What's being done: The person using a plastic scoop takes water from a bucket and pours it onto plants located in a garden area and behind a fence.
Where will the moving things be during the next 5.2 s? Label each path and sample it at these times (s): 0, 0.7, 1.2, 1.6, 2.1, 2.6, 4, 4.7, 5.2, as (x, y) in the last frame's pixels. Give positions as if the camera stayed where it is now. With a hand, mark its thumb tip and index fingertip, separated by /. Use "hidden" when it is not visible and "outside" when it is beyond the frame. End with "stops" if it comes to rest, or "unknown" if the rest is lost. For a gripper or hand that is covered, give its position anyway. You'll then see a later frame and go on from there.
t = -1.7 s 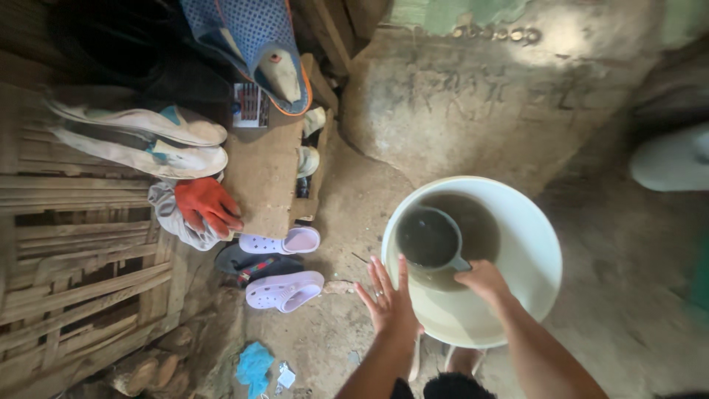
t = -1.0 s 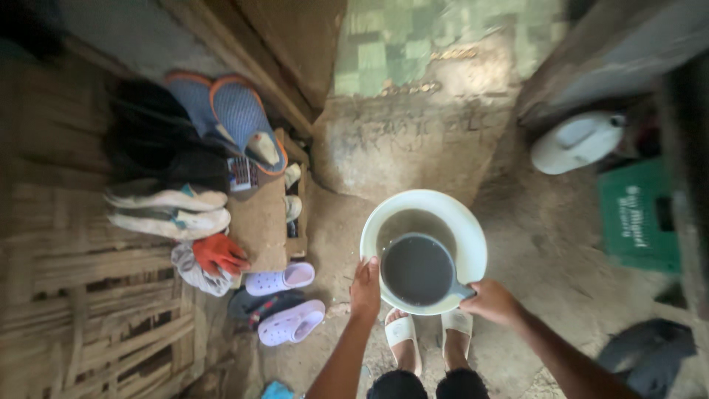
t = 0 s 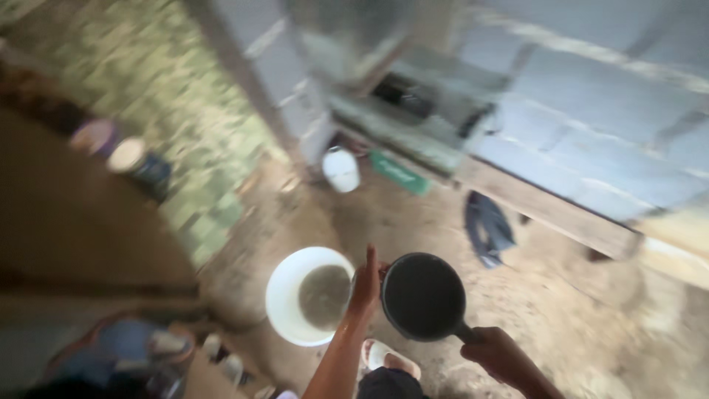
gray plastic water scoop: (424, 297) outside outside outside outside outside outside outside outside
left hand: (368, 248)/(393, 272) outside/(698, 355) outside outside outside outside outside outside outside
right hand: (467, 351)/(471, 357) outside outside outside outside outside outside outside outside

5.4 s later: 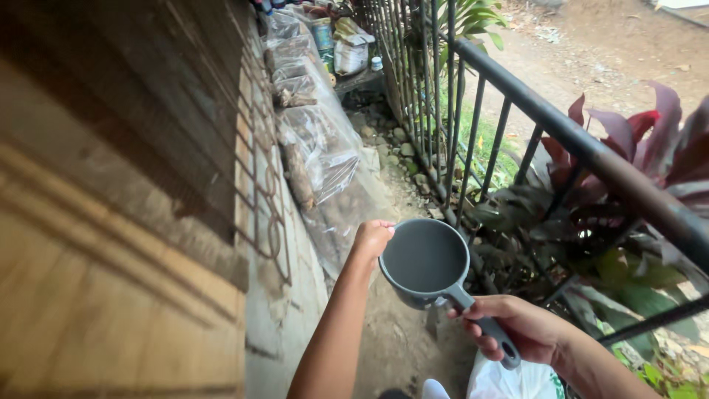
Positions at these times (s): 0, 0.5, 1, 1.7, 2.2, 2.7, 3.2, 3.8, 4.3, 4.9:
gray plastic water scoop: (425, 262) (413, 177) (427, 90) outside outside outside outside outside outside outside
left hand: (393, 230)/(397, 227) (396, 161)/(401, 161) (415, 76)/(420, 76) (428, 9)/(430, 10) outside outside outside outside outside outside
right hand: (470, 311)/(454, 317) (428, 199)/(425, 203) (435, 100)/(438, 106) outside/(524, 3) outside outside outside outside outside outside

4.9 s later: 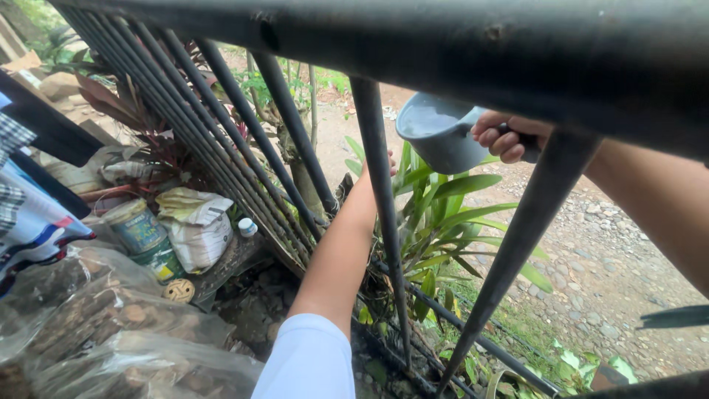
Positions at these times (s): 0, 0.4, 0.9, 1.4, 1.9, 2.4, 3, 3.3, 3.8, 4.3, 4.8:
gray plastic water scoop: (442, 131) (434, 132) (405, 147) (389, 154) (383, 163) (390, 160) (386, 165) (385, 156) (381, 154) (373, 145) (369, 140)
left hand: (399, 151)/(403, 159) (387, 163)/(384, 173) (384, 181)/(391, 185) (349, 208)/(347, 191) (351, 203)/(348, 188) (353, 201)/(350, 189) (359, 192)/(361, 182) (346, 206)/(346, 192) (342, 204)/(345, 196) (340, 199)/(319, 183) (344, 204)/(329, 181)
right hand: (480, 128)/(488, 133) (461, 148)/(478, 153) (444, 155)/(462, 158) (420, 167)/(438, 178) (424, 173)/(445, 182) (423, 174)/(442, 186) (426, 175)/(445, 189) (421, 172)/(439, 183) (417, 168)/(433, 177) (402, 154)/(417, 170) (398, 159)/(411, 174)

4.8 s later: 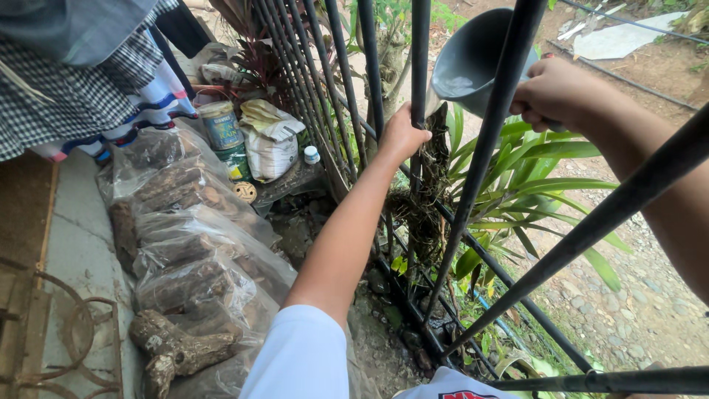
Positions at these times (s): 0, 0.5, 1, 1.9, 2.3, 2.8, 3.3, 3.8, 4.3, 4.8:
gray plastic water scoop: (483, 64) (480, 65) (483, 62) (500, 72) (507, 79) (516, 85) (514, 87) (524, 88) (565, 79) (614, 62)
left hand: (427, 134)/(419, 109) (430, 138)/(433, 124) (429, 144)/(439, 117) (433, 140)/(439, 126) (435, 141)/(440, 127) (434, 145)/(439, 132) (428, 151)/(432, 144) stops
right hand: (507, 93)/(515, 113) (504, 94)/(518, 110) (506, 100)/(519, 113) (527, 103)/(543, 117) (536, 105)/(549, 117) (543, 117)/(558, 128) (549, 107)/(564, 125) (548, 125)/(567, 136) (603, 100)/(609, 109) (635, 105)/(662, 108)

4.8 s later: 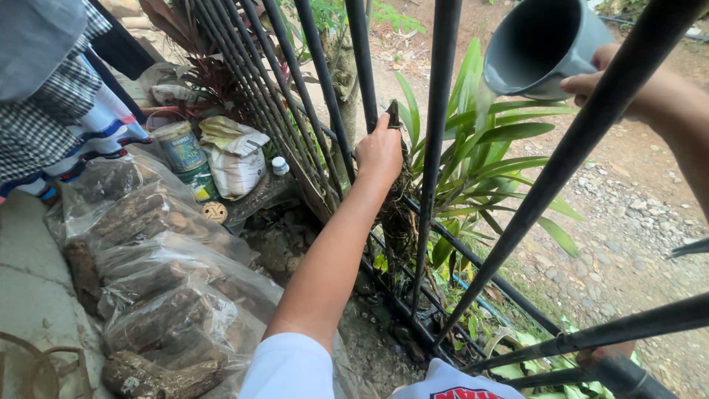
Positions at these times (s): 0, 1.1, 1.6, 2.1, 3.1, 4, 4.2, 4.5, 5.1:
gray plastic water scoop: (543, 48) (546, 37) (542, 43) (523, 42) (457, 46) (454, 43) (454, 40) (450, 48) (450, 34)
left hand: (389, 147)/(393, 142) (473, 110)/(474, 109) (473, 94)/(468, 100) (459, 112)/(449, 113) (402, 124)/(405, 116) (406, 116)/(406, 115) (405, 113)/(406, 107) (403, 113)/(402, 108) (404, 119)/(402, 114)
right hand: (566, 85)/(589, 85) (579, 72)/(596, 95) (583, 69)/(606, 95) (553, 75)/(569, 96) (488, 84)/(503, 82) (483, 82)/(501, 72) (483, 82)/(498, 79) (480, 78)/(488, 82) (481, 68)/(491, 70)

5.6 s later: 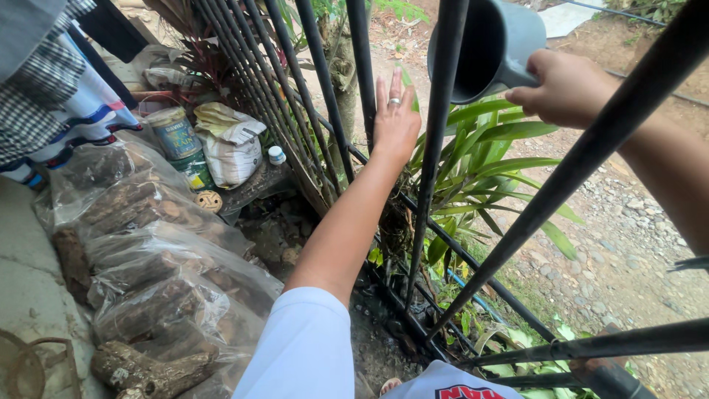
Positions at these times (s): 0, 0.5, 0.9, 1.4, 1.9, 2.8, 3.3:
gray plastic water scoop: (483, 49) (466, 46) (500, 46) (479, 47) (501, 44) (601, 137) outside
left hand: (402, 127)/(404, 123) (416, 123)/(419, 125) (427, 129)/(428, 134) (430, 112)/(433, 125) (431, 102)/(420, 97) (405, 189)/(424, 193) (478, 322)/(443, 299)
right hand: (509, 96)/(532, 89) (508, 82)/(516, 87) (529, 85)/(546, 87) (509, 109)/(526, 93) (516, 99)/(528, 93) (610, 212)/(617, 212) outside

